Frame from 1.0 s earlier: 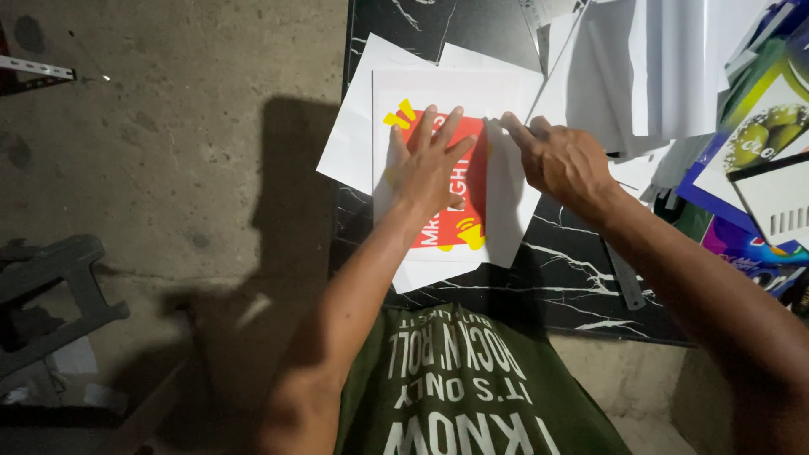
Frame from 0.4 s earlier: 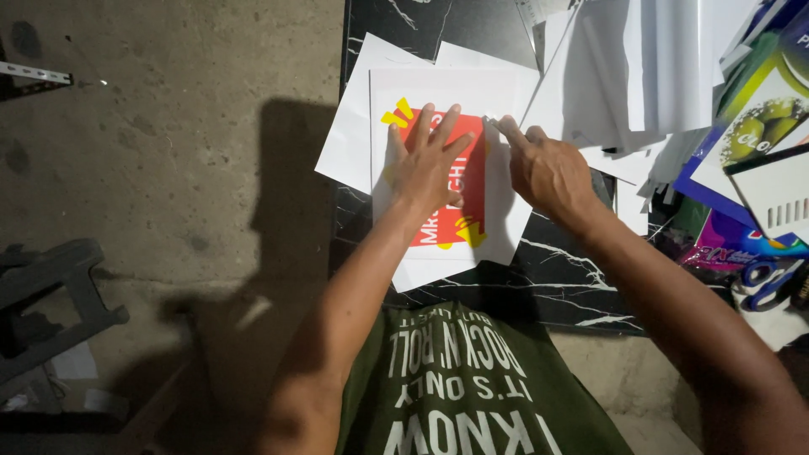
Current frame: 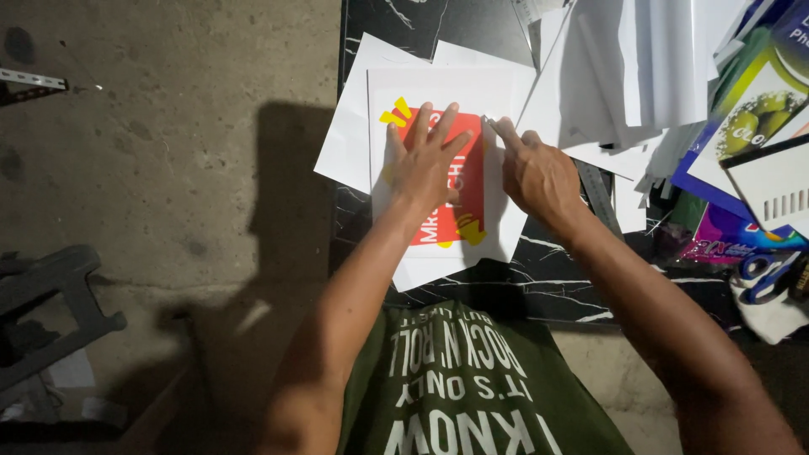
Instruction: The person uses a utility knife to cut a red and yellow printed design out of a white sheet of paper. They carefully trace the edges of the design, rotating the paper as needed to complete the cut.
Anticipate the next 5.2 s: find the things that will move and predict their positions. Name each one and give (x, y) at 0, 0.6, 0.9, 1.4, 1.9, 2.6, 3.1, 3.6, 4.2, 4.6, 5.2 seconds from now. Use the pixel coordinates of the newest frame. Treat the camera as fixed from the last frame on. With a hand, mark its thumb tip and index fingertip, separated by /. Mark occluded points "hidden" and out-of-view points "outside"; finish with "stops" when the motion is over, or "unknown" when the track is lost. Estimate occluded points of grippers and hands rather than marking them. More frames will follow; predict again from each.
utility knife: (496, 126) (490, 128) (489, 129) (486, 135) (484, 139) (500, 141) (512, 142) (509, 142) (511, 142) (505, 134) (503, 137)
left hand: (455, 199)/(471, 134) (450, 189)/(470, 134) (441, 189)/(471, 133) (440, 184)/(469, 133) (435, 178)/(469, 132) (451, 198)/(466, 134) stops
right hand: (506, 150)/(502, 121) (495, 158)/(493, 126) (497, 157)/(497, 131) (490, 161)/(491, 137) (489, 165)/(491, 141) (507, 168)/(512, 138) (522, 157)/(518, 133) (519, 154)/(515, 130) (520, 153)/(515, 134) (521, 154)/(509, 126) (522, 162)/(512, 129)

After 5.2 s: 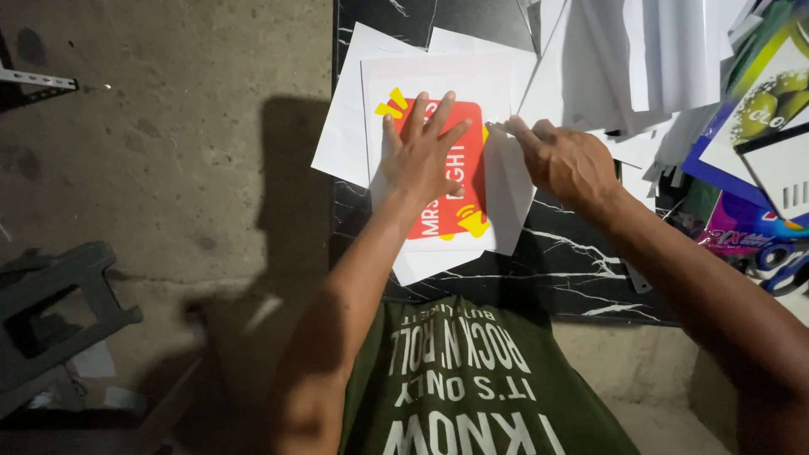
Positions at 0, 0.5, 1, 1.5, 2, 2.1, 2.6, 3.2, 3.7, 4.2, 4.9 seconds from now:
utility knife: (504, 128) (505, 131) (503, 137) (502, 140) (502, 141) (502, 141) (500, 144) (498, 140) (495, 140) (494, 143) (491, 151)
right hand: (524, 154)/(514, 120) (524, 154)/(515, 123) (516, 157)/(511, 134) (511, 164)/(513, 138) (506, 167)/(511, 144) (505, 168)/(510, 145) (503, 171)/(509, 142) (503, 170)/(503, 138) (498, 170)/(501, 139) (489, 174)/(503, 141) (481, 184)/(499, 144)

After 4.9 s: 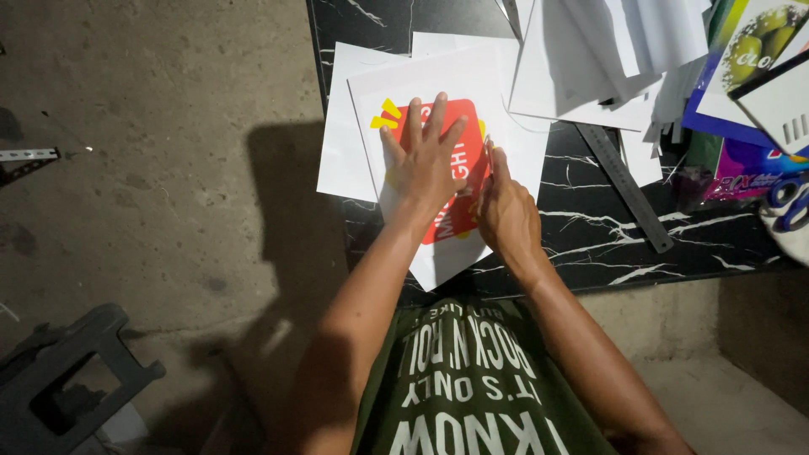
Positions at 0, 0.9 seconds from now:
right hand: (484, 186)/(497, 142) (498, 188)/(510, 152)

